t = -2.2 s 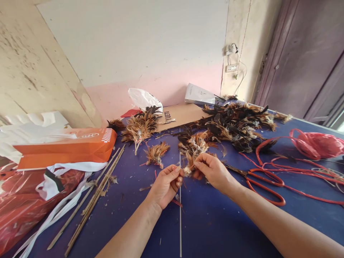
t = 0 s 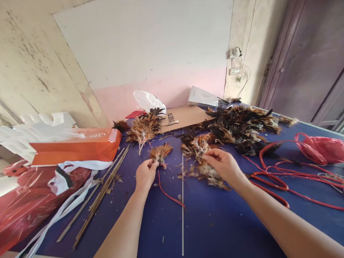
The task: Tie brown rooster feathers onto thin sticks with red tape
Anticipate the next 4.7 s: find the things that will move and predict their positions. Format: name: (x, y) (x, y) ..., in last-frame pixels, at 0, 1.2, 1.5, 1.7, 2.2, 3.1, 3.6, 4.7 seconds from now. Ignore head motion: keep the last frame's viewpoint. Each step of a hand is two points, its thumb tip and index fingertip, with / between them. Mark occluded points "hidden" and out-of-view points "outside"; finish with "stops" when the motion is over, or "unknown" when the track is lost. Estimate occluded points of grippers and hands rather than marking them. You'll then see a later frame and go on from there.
bunch of brown rooster feathers: (210, 174) (210, 172) (211, 174) (211, 172) (194, 165) (191, 170) (194, 169) (197, 168)
left hand: (156, 162)/(154, 161) (196, 179)/(198, 171) (209, 185)/(209, 162) (207, 176)/(210, 165) (187, 163)/(188, 160) (191, 163)/(193, 161) (190, 159)/(193, 166) (201, 170)/(201, 173)
right hand: (205, 156)/(204, 158) (215, 163)/(221, 169) (211, 161)/(212, 167) (209, 160)/(211, 167) (211, 154)/(213, 159) (200, 170)/(198, 168) (200, 168)/(198, 167) (199, 167)/(197, 166)

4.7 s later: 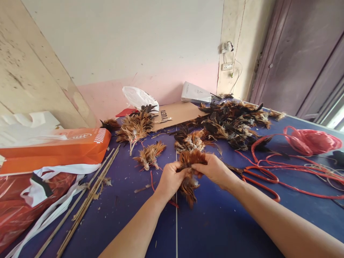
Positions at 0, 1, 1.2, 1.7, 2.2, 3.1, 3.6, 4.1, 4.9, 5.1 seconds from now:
bunch of brown rooster feathers: (190, 168) (198, 160) (201, 160) (202, 170) (199, 168) (182, 155) (180, 157) (180, 154) (182, 156) (184, 157)
left hand: (194, 169)/(194, 172) (195, 168)/(200, 172) (196, 170)/(200, 176) (192, 169)/(194, 166) (198, 172)/(195, 170) (181, 160)/(181, 160) (178, 158)/(177, 159) (178, 158)/(178, 158) (182, 160)/(183, 161) (185, 162)/(188, 163)
right hand: (193, 166)/(190, 164) (200, 152)/(198, 148) (206, 149)/(205, 146) (206, 155)/(203, 152) (198, 163)/(195, 161) (191, 166)/(192, 165) (208, 157)/(207, 153) (188, 167)/(186, 165) (195, 162)/(195, 162) (197, 160)/(197, 162)

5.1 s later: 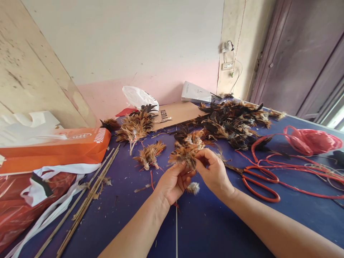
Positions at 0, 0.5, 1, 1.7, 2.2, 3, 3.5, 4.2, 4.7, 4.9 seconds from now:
bunch of brown rooster feathers: (184, 157) (183, 157) (182, 156) (183, 157) (188, 158) (188, 157) (188, 159) (196, 161) stops
left hand: (185, 162)/(188, 162) (185, 164)/(189, 164) (184, 162)/(187, 162) (184, 162)/(189, 162) (191, 163)/(193, 165) (191, 164)/(195, 166) (191, 166)/(195, 170) (195, 171)/(196, 178) (198, 173)/(202, 177) (198, 173)/(199, 180)
right hand: (197, 160)/(197, 162) (196, 158)/(193, 159) (192, 165)/(192, 165) (192, 159)/(193, 161) (193, 161)/(191, 162) (192, 160)/(193, 164) (193, 164)/(191, 163) (190, 169)/(187, 163) stops

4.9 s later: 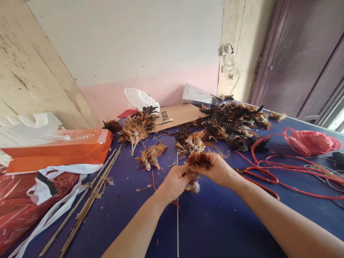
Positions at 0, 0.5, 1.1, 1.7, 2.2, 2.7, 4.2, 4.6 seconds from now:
bunch of brown rooster feathers: (198, 162) (196, 162) (186, 156) (183, 153) (187, 156) (184, 156) stops
left hand: (198, 173)/(199, 180) (198, 172)/(200, 177) (191, 164)/(193, 165) (191, 162)/(193, 159) (193, 165)/(194, 164) (190, 164)/(192, 162) (188, 161)/(191, 159) (188, 160)/(191, 160)
right hand: (193, 168)/(189, 164) (190, 166)/(187, 161) (193, 162)/(190, 154) (190, 162)/(188, 164) (193, 163)/(191, 161) (194, 163)/(191, 160) (193, 160)/(197, 165) (196, 160)/(198, 170)

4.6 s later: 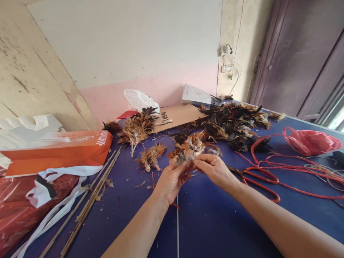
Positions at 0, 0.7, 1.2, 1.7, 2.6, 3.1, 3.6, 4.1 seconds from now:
bunch of brown rooster feathers: (182, 156) (182, 156) (193, 165) (197, 166) (182, 156) (189, 159) (164, 148) (162, 148)
short strip of red tape: (174, 205) (174, 205) (174, 205) (174, 205) (174, 205) (174, 205) (174, 205) (165, 203)
left hand: (188, 161)/(190, 161) (186, 161)/(189, 159) (201, 177)/(201, 178) (199, 176)/(200, 179) (187, 163)/(190, 165) (194, 168)/(197, 173) (174, 156)/(176, 158) (171, 155)/(175, 154)
right hand: (196, 161)/(197, 171) (199, 154)/(199, 158) (196, 173)/(196, 172) (197, 164)/(195, 169) (197, 174)/(195, 172) (194, 165)/(201, 170) (187, 173)/(188, 175) (183, 197)/(180, 201)

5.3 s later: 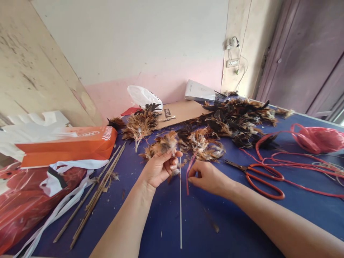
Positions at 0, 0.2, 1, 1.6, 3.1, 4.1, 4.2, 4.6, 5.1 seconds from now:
bunch of brown rooster feathers: (166, 145) (166, 146) (167, 146) (176, 149) (180, 150) stops
short strip of red tape: (188, 173) (187, 178) (196, 163) (190, 168) (189, 174) (192, 177) stops
left hand: (173, 152)/(175, 153) (174, 152)/(176, 152) (176, 150)/(178, 150) (182, 154)/(185, 152) (186, 155)/(190, 155) (188, 156)/(190, 155) stops
right hand: (194, 176)/(192, 177) (192, 182)/(189, 177) (195, 159)/(197, 164) (191, 165)/(193, 170) (189, 163)/(191, 166) (193, 158)/(196, 164) (194, 159)/(196, 164) stops

